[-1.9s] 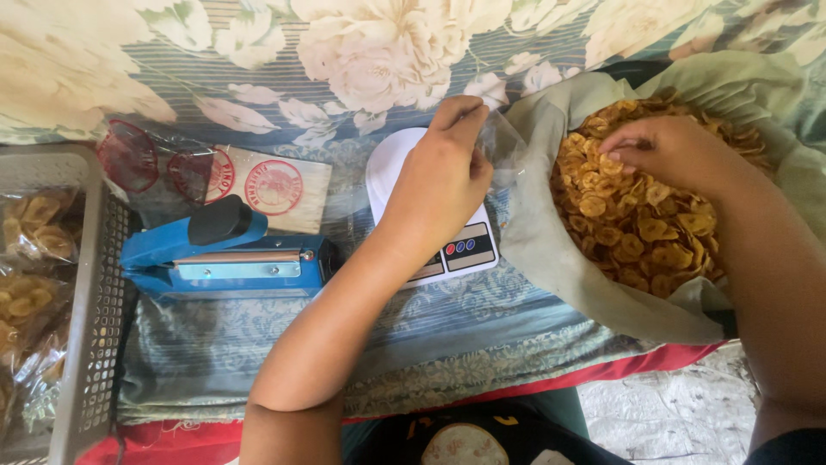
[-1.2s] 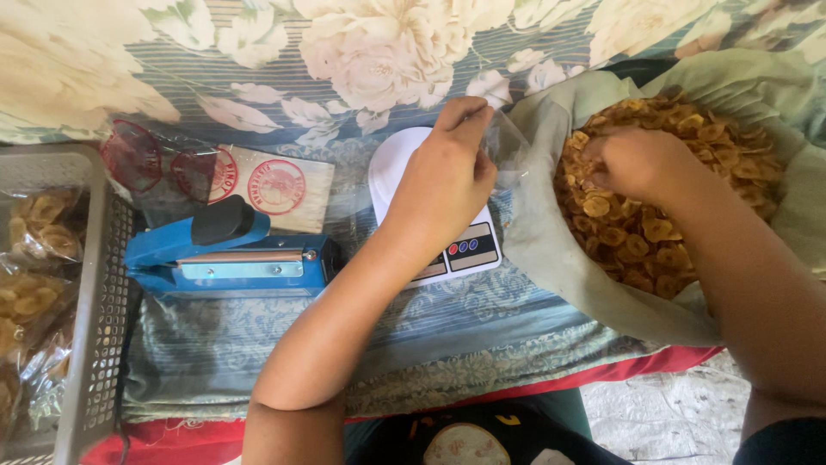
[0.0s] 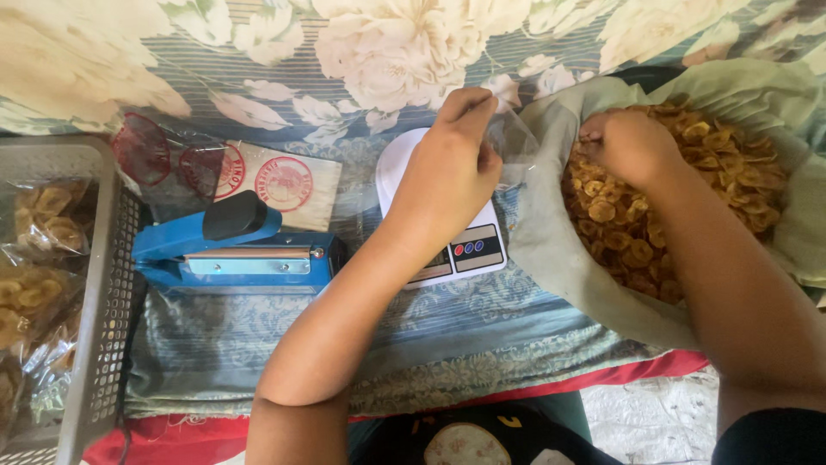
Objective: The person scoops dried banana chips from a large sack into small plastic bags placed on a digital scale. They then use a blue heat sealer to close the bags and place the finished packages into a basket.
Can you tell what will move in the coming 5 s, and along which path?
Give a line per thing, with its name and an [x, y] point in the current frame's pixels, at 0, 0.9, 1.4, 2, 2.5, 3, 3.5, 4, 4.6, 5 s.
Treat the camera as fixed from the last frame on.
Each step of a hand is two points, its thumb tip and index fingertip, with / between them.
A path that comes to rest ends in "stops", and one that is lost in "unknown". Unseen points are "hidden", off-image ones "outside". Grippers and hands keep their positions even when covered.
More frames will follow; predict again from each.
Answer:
clear plastic bag: [510, 145] [505, 145] [509, 145] [510, 142] [529, 158] [520, 141] [514, 140] stops
left hand: [485, 150]/[497, 101] [479, 151]/[490, 101] [483, 146]/[491, 102] [481, 146]/[493, 99] [509, 178]/[520, 132] [491, 155]/[501, 107] [487, 152]/[498, 101] [487, 151]/[498, 104] [495, 158]/[506, 111] [486, 152]/[495, 102]
right hand: [583, 151]/[584, 135] [595, 169]/[576, 149] [604, 152]/[590, 137] [618, 173]/[604, 157] [622, 150]/[610, 123] [599, 162]/[583, 135] [597, 180]/[580, 165] [586, 179]/[576, 161] [599, 128]/[590, 110] [559, 118]/[563, 107]

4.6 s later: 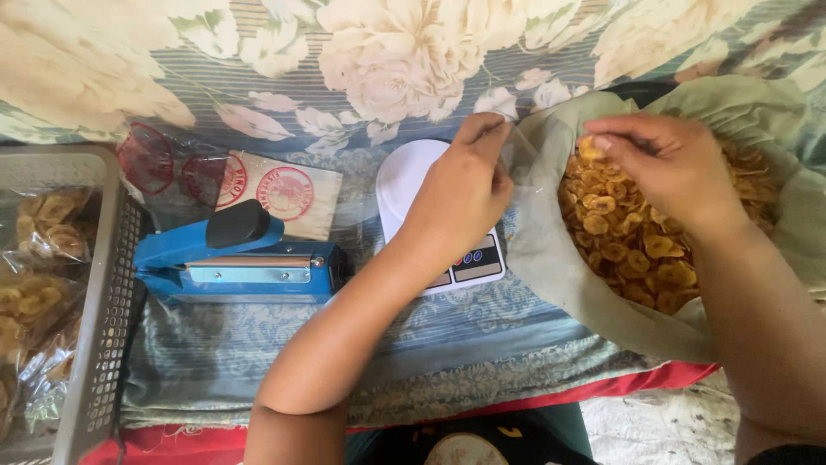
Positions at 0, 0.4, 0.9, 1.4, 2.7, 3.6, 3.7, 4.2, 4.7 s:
clear plastic bag: [519, 158] [515, 159] [521, 161] [517, 159] [499, 148] [507, 151] stops
left hand: [498, 172]/[508, 126] [489, 166]/[498, 117] [495, 169]/[505, 126] [490, 166]/[501, 122] [470, 150]/[479, 101] [478, 153]/[487, 102] stops
right hand: [599, 142]/[590, 125] [560, 134]/[564, 123] [622, 192]/[622, 184] [566, 153]/[566, 132] [602, 235]/[597, 224] [602, 243]/[586, 229] [604, 226]/[592, 214] [611, 219]/[596, 197] [625, 208]/[615, 176]

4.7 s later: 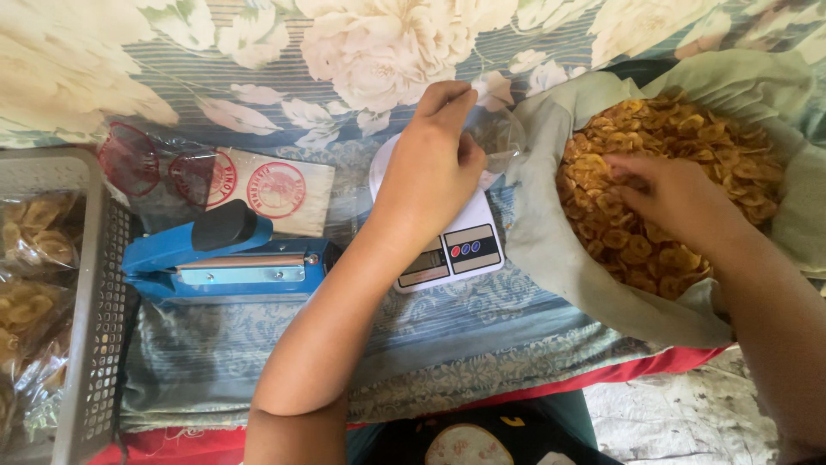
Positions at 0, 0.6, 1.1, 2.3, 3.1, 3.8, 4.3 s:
clear plastic bag: [494, 139] [512, 144] [509, 142] [512, 138] [521, 152] [512, 139] [515, 148]
banana chip: hidden hidden hidden hidden hidden [627, 166] [562, 124]
left hand: [465, 143]/[476, 92] [484, 156]/[495, 106] [478, 154]/[487, 105] [486, 154]/[494, 103] [499, 168]/[509, 120] [487, 154]/[494, 104] [496, 165]/[504, 115]
right hand: [620, 193]/[609, 160] [628, 192]/[615, 174] [553, 131]/[546, 107] [589, 206]/[585, 193] [552, 129]/[546, 104] [642, 164]/[635, 150] [584, 125]/[574, 108]

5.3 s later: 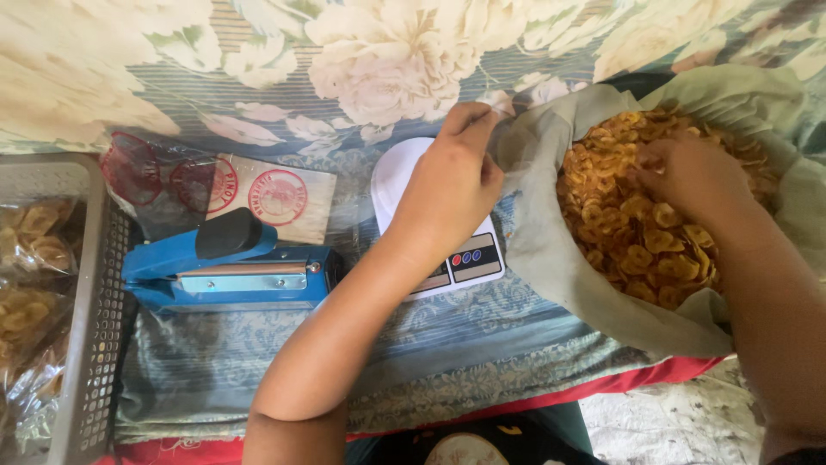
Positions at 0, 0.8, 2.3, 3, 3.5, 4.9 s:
clear plastic bag: [514, 149] [516, 153] [515, 156] [504, 144] [512, 159] [491, 149]
left hand: [489, 167]/[496, 117] [497, 173]/[503, 125] [490, 169]/[502, 120] [477, 162]/[485, 114] [490, 174]/[498, 127] [462, 154]/[472, 106]
right hand: [638, 175]/[646, 157] [574, 134]/[574, 112] [623, 155]/[613, 137] [592, 174]/[592, 149] [603, 137]/[595, 119] [563, 117]/[557, 92]

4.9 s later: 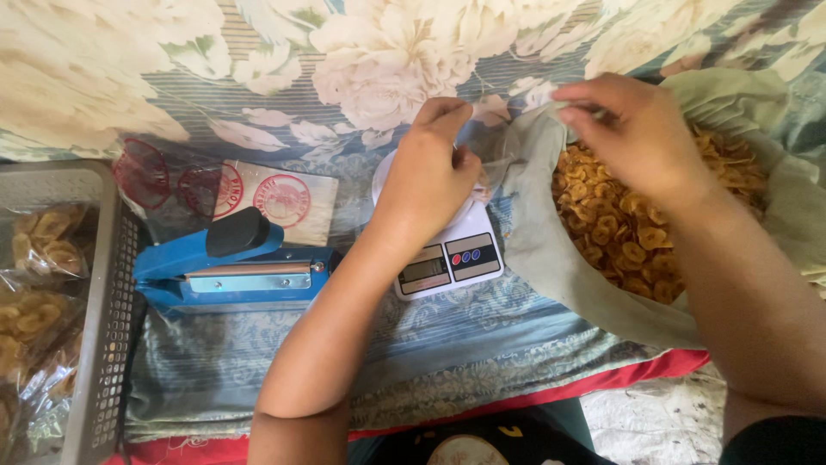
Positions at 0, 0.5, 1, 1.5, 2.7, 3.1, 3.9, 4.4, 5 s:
clear plastic bag: [490, 149] [491, 146] [499, 149] [499, 144] [476, 130] [463, 131] [477, 142] stops
left hand: [462, 154]/[471, 106] [463, 155]/[470, 104] [474, 160]/[482, 114] [477, 154]/[482, 104] [468, 102]/[464, 66] [438, 120]/[438, 71] [448, 135]/[457, 87] [461, 141]/[471, 97] [452, 134]/[458, 91]
right hand: [561, 117]/[555, 92] [615, 174]/[618, 168] [522, 130]/[513, 109] [615, 166]/[610, 154] [559, 91]/[558, 70] [635, 242]/[677, 211] [621, 179]/[626, 166] [601, 167]/[599, 158] [582, 146]/[585, 133]

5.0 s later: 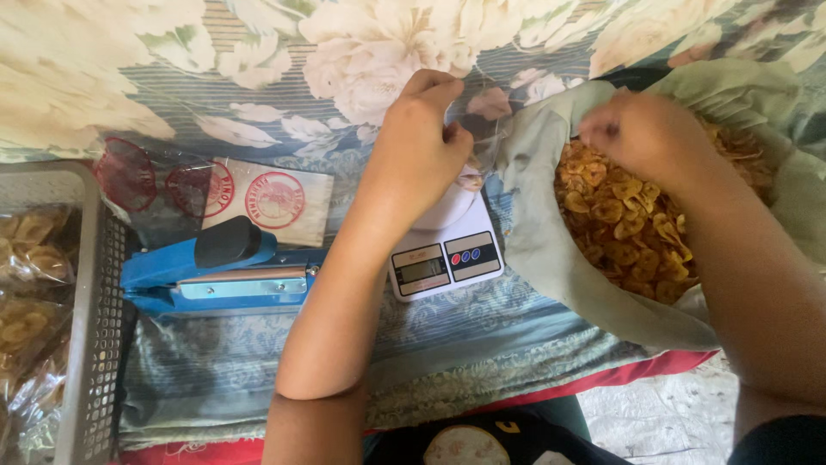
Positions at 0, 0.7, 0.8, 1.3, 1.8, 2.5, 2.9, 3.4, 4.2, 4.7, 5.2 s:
clear plastic bag: [480, 139] [487, 146] [487, 147] [487, 149] [486, 150] [416, 154] [425, 153] [425, 177] [427, 173] [474, 127] [548, 104]
left hand: [453, 131]/[458, 88] [464, 137]/[471, 93] [463, 134]/[470, 88] [464, 137]/[470, 92] [468, 136]/[473, 96] [409, 91]/[402, 41] [425, 96]/[418, 59] [429, 101]/[423, 65] [431, 103]/[428, 64] [445, 84]/[407, 1] [512, 133]/[530, 106]
right hand: [581, 142]/[584, 129] [608, 145]/[607, 135] [611, 151]/[604, 138] [646, 194]/[644, 185] [503, 121]/[498, 90] [445, 169]/[430, 154] [449, 207]/[437, 194] [498, 193]/[487, 177] [473, 193]/[466, 183] [534, 94]/[521, 81] [634, 29]/outside

